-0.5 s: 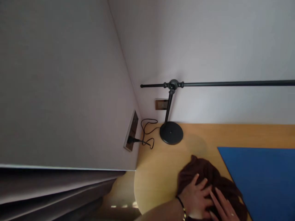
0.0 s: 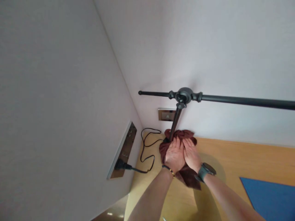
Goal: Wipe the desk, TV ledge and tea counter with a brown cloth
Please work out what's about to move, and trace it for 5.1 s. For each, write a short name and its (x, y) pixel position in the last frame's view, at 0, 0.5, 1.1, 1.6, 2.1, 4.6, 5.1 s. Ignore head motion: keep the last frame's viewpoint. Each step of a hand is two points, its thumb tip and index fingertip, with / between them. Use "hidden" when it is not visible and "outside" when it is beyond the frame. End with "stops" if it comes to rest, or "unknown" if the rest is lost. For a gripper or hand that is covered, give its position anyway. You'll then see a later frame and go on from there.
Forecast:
brown cloth: (180, 157) (178, 161) (173, 156) (169, 153) (153, 159) hidden hidden
left hand: (184, 149)/(183, 139) (183, 160)/(179, 145) (174, 152)/(167, 139) (170, 145)/(165, 137) (150, 163)/(152, 151) unknown
right hand: (186, 146)/(181, 137) (181, 149)/(175, 139) (172, 145)/(168, 136) (173, 145)/(168, 139) (158, 159)/(154, 152) unknown

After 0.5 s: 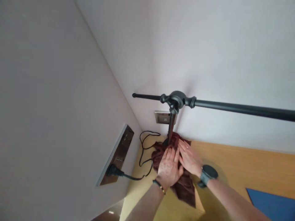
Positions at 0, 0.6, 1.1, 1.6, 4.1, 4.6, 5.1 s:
brown cloth: (177, 167) (171, 161) (167, 158) (150, 163) hidden hidden (158, 95)
left hand: (182, 166)/(178, 150) (172, 157)/(165, 143) (169, 150)/(163, 140) (147, 167)/(149, 155) unknown
right hand: (179, 154)/(174, 143) (171, 149)/(167, 140) (172, 149)/(167, 143) (156, 163)/(152, 156) unknown

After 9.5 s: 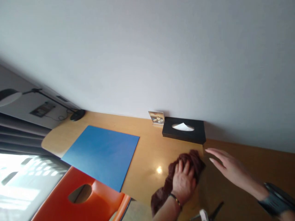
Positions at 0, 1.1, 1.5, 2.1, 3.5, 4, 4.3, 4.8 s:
brown cloth: (181, 177) (172, 160) (139, 153) (144, 140) (134, 126) (138, 128) (150, 151) (150, 134)
black tissue box: (184, 130) (181, 142) (181, 141) (181, 143) (182, 133) (182, 128) stops
left hand: (195, 180)/(193, 166) (181, 168)/(187, 163) (141, 140)/(146, 136) (140, 138)/(149, 136) (133, 125)/(135, 119) (146, 127)/(144, 122) (158, 162)/(159, 149) (157, 131)/(158, 129)
right hand: (213, 158)/(207, 151) (200, 161)/(197, 149) (193, 156)/(194, 148) (181, 150)/(177, 142) (181, 142)/(180, 134) (180, 134)/(180, 126) (178, 135)/(178, 126) (156, 114)/(156, 115)

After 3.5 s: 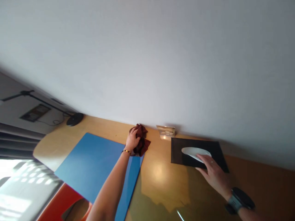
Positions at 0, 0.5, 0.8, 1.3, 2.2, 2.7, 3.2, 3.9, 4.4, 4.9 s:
brown cloth: (140, 139) (144, 141) (159, 172) (158, 151) (147, 163) (154, 163) (163, 169) (164, 169) (152, 147) (145, 156)
black tissue box: (197, 153) (197, 146) (196, 146) (195, 149) stops
picture card in acrylic stand: (166, 132) (166, 132) (166, 132) (164, 132) (164, 165) (163, 176) (162, 174) (164, 172) (165, 171) (162, 188)
left hand: (139, 139)/(141, 131) (154, 141)/(150, 134) (169, 187)/(170, 171) (167, 148)/(168, 145) (153, 172)/(158, 168) (162, 171)/(167, 167) (163, 181)/(167, 161) (167, 179)/(170, 169) (153, 150)/(156, 147) (145, 157)/(149, 150)
right hand: (199, 168)/(198, 157) (197, 157)/(197, 147) (195, 159)/(196, 147) (167, 129)/(167, 129) (171, 155)/(165, 162) (169, 165)/(163, 171) (171, 162)/(165, 159) unknown

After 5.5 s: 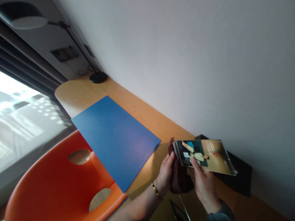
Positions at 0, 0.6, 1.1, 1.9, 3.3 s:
brown cloth: (179, 173) (136, 113) (157, 127) (157, 155) (141, 133)
picture card in acrylic stand: (204, 156) (186, 124) (185, 125) (185, 122) (185, 122)
left hand: (176, 153)/(180, 150) (140, 107)/(138, 108) (167, 138)/(166, 132) (159, 169)/(161, 160) (138, 135)/(142, 132)
right hand: (192, 157)/(195, 149) (185, 127)/(184, 127) (186, 132)/(187, 131) outside/(224, 213) (163, 172)/(166, 161)

